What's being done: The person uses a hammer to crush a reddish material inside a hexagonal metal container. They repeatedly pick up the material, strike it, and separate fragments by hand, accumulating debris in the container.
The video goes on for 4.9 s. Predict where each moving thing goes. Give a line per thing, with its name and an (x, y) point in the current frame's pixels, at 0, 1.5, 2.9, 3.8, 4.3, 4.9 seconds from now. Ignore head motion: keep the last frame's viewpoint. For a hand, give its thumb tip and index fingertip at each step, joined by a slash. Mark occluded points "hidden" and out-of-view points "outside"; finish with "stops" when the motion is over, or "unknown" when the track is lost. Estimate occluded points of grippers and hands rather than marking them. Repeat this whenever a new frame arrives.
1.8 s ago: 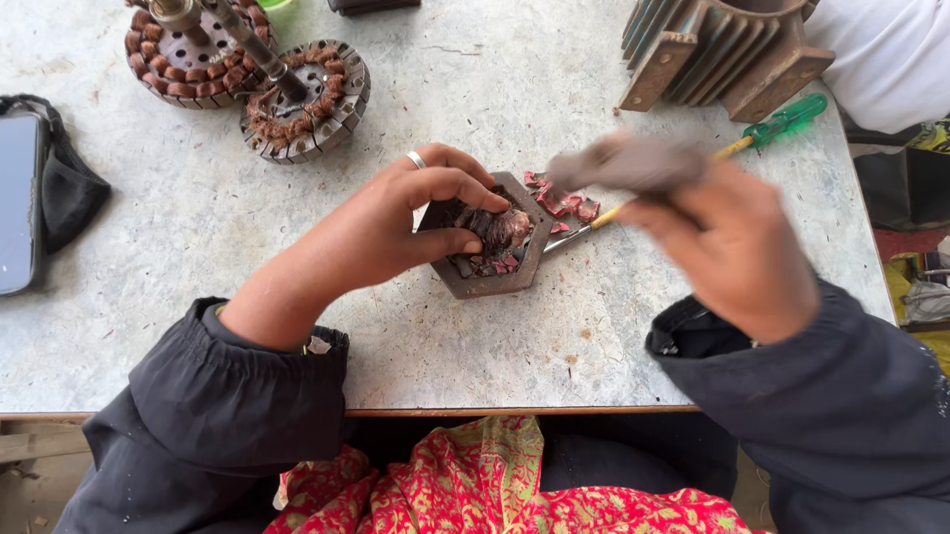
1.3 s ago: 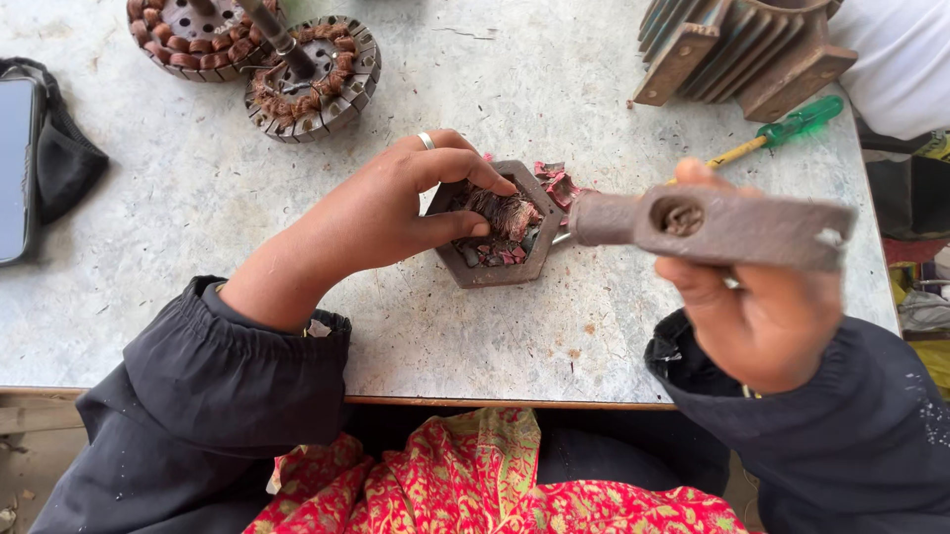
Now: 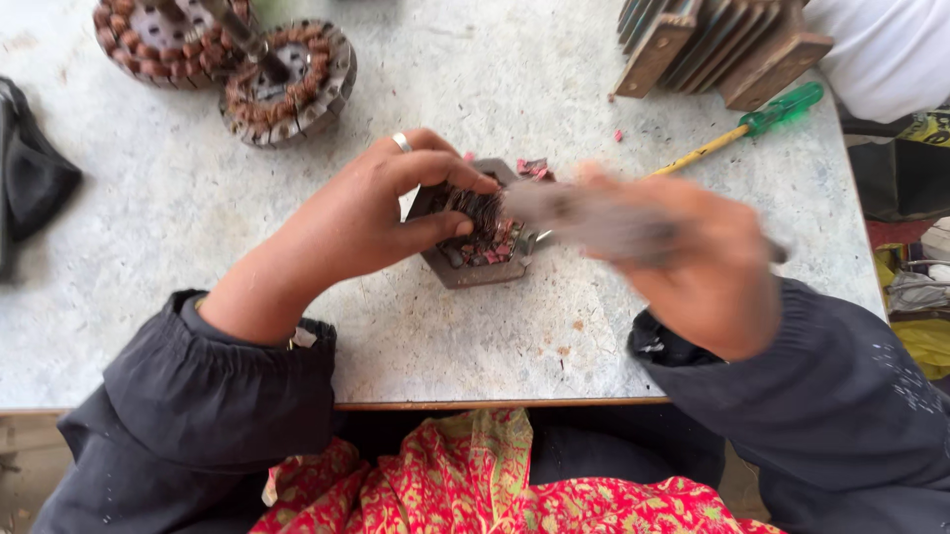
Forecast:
claw hammer: (631, 231) (658, 152) stops
copper wire coil: (478, 215) (462, 195) (453, 164) (447, 135) (465, 161) (471, 207)
left hand: (467, 230)/(489, 187) (449, 213)/(446, 163) (439, 182)/(449, 129) (437, 154)/(445, 96) (453, 179)/(468, 126) (465, 246)/(488, 189)
right hand: (584, 241)/(586, 187) (611, 149)/(590, 105) (500, 313)/(475, 249) (478, 333)/(451, 231) (490, 344)/(459, 255) (605, 164)/(603, 119)

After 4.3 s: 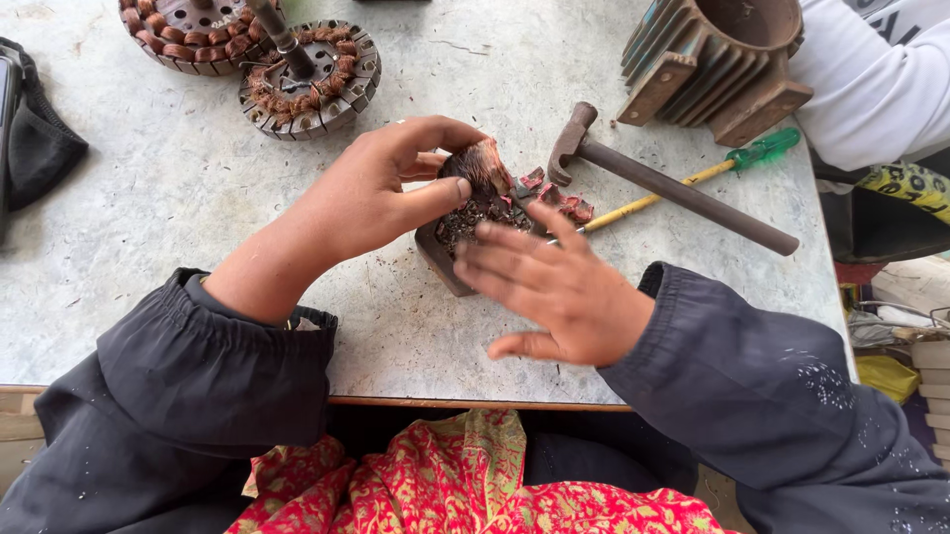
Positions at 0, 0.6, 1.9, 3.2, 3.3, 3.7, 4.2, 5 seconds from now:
claw hammer: (653, 181) (657, 178) (595, 220) (672, 168) stops
copper wire coil: (477, 169) (480, 214) (467, 202) (489, 199) (493, 202) (485, 194) (492, 204) (499, 203)
left hand: (465, 185)/(482, 137) (470, 250)/(497, 197) (454, 227)/(476, 191) (484, 232)/(497, 174) (491, 232)/(504, 175) (489, 238)/(499, 169) (490, 241)/(511, 180) (496, 240)/(517, 178)
right hand: (489, 347)/(464, 259) (602, 184)/(604, 142) (562, 244)/(574, 210) (520, 237)/(527, 210) (521, 234)/(531, 213) (511, 237)/(524, 215) (535, 219)/(545, 196) (541, 196)/(535, 189)

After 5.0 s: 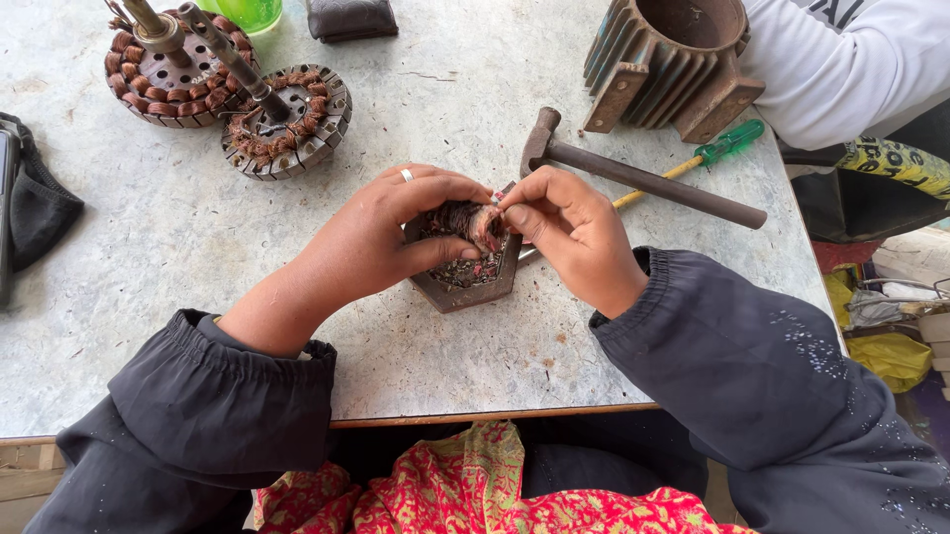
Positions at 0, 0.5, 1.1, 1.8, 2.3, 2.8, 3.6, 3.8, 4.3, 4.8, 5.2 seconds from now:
copper wire coil: (469, 224) (469, 226) (460, 226) (462, 237) (469, 238) (470, 232) (462, 223) (467, 229) (478, 230) (447, 199) (464, 213)
left hand: (470, 259)/(483, 200) (471, 260)/(477, 201) (466, 262)/(479, 207) (471, 268)/(477, 215) (475, 269)/(481, 211) (477, 268)/(475, 207) (468, 247)/(471, 202) (474, 253)/(483, 202) (477, 259)/(486, 212) (428, 203)/(452, 176) (468, 255)/(486, 187)
right hand: (509, 214)/(502, 208) (516, 209)/(510, 198) (507, 219)/(498, 208) (509, 237)/(504, 226) (508, 224)/(500, 215) (506, 221)/(497, 214) (509, 232)/(498, 213) (504, 232)/(496, 224) (515, 205)/(506, 226) (515, 208)/(505, 193) (489, 248)/(498, 219)

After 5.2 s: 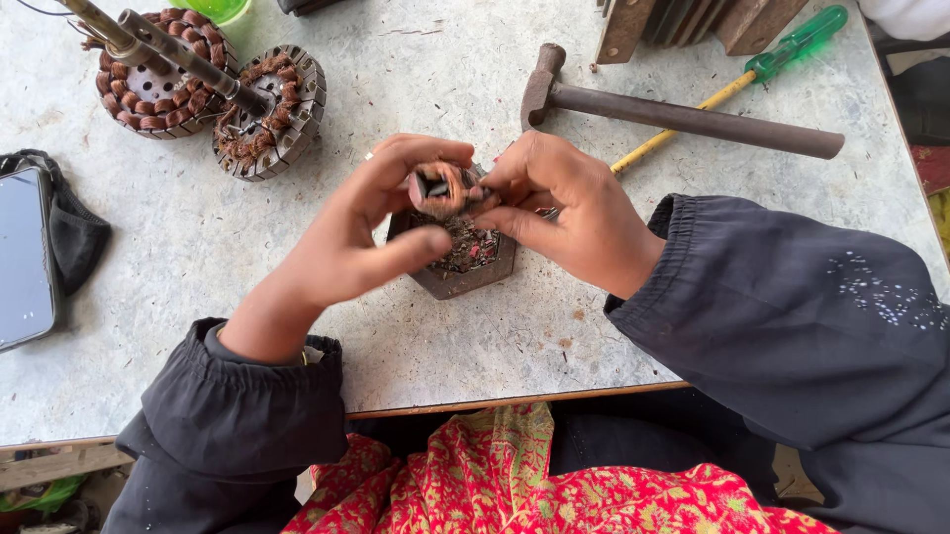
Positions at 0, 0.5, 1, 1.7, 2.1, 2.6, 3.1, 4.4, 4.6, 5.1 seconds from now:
claw hammer: (665, 116) (665, 116) (665, 116) (665, 116) (665, 116) (665, 116) (665, 116) (665, 116) (649, 110) (601, 111)
copper wire coil: (445, 190) (457, 187) (461, 181) (498, 181) (482, 203) (476, 231) (464, 205) (427, 192) (448, 216) (452, 219)
left hand: (448, 239)/(463, 158) (439, 211)/(456, 155) (439, 213)/(447, 150) (451, 214)/(461, 151) (456, 209)/(464, 140) (483, 270)/(494, 209) (466, 239)/(487, 181) (450, 224)/(442, 162) (447, 239)/(470, 186) (440, 239)/(450, 199)
right hand: (485, 222)/(489, 189) (500, 211)/(495, 179) (509, 211)/(503, 157) (530, 218)/(519, 152) (534, 220)/(527, 183) (535, 224)/(531, 228) (534, 226)/(527, 155) (575, 153)/(571, 83) (603, 132)/(596, 89) (612, 161)/(609, 104)

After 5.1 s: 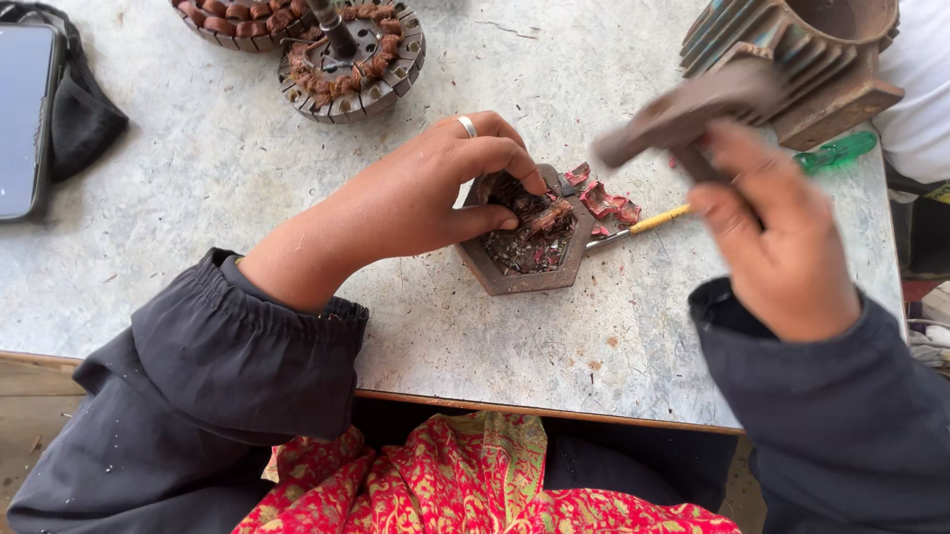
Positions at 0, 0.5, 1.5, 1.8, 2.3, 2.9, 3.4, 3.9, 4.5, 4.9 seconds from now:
claw hammer: (705, 148) (697, 160) (657, 244) (677, 209) (665, 230) (780, 197) (642, 208) (698, 143) (638, 238) (643, 214)
copper wire coil: (528, 211) (528, 201) (515, 197) (525, 204) (519, 188) (531, 167) (509, 170) (516, 172) (506, 170) (504, 160)
left hand: (508, 227)/(535, 191) (507, 217)/(548, 157) (503, 222)/(552, 119) (505, 222)/(548, 122) (503, 212)/(550, 109) (508, 184)/(535, 99) (498, 188)/(546, 105) (496, 188)/(543, 104) (502, 189)/(539, 103) (491, 176)/(536, 87)
right hand: (703, 197)/(717, 144) (693, 201)/(702, 144) (634, 274)/(618, 212) (661, 229)/(650, 202) (636, 242)/(626, 185) (693, 211)/(707, 172) (638, 217)/(639, 187) (652, 175)/(665, 132) (618, 253)/(603, 190) (614, 228)/(605, 168)

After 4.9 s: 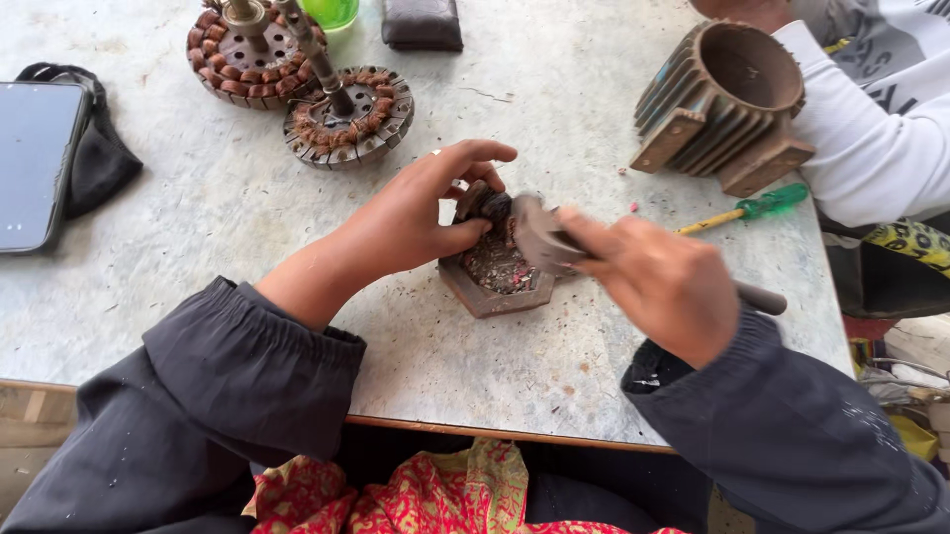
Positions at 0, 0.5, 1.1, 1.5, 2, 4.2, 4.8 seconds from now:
claw hammer: (616, 258) (639, 201) (674, 208) stops
copper wire coil: (493, 209) (499, 203) (501, 201) (518, 208) (505, 207) hidden (557, 220)
hexagonal metal container: (497, 258) (497, 258) (497, 258) (497, 258) (497, 258) (531, 283) (549, 310)
left hand: (481, 223)/(519, 149) (484, 221)/(507, 149) (481, 225)/(515, 142) (508, 236)/(530, 153) (520, 226)/(522, 195) unknown
right hand: (590, 268)/(579, 216) (624, 233)/(619, 181) (588, 238)/(585, 200) (564, 216)/(546, 195) (554, 221)/(536, 204) (519, 355)/(522, 230) (588, 287)/(586, 257)

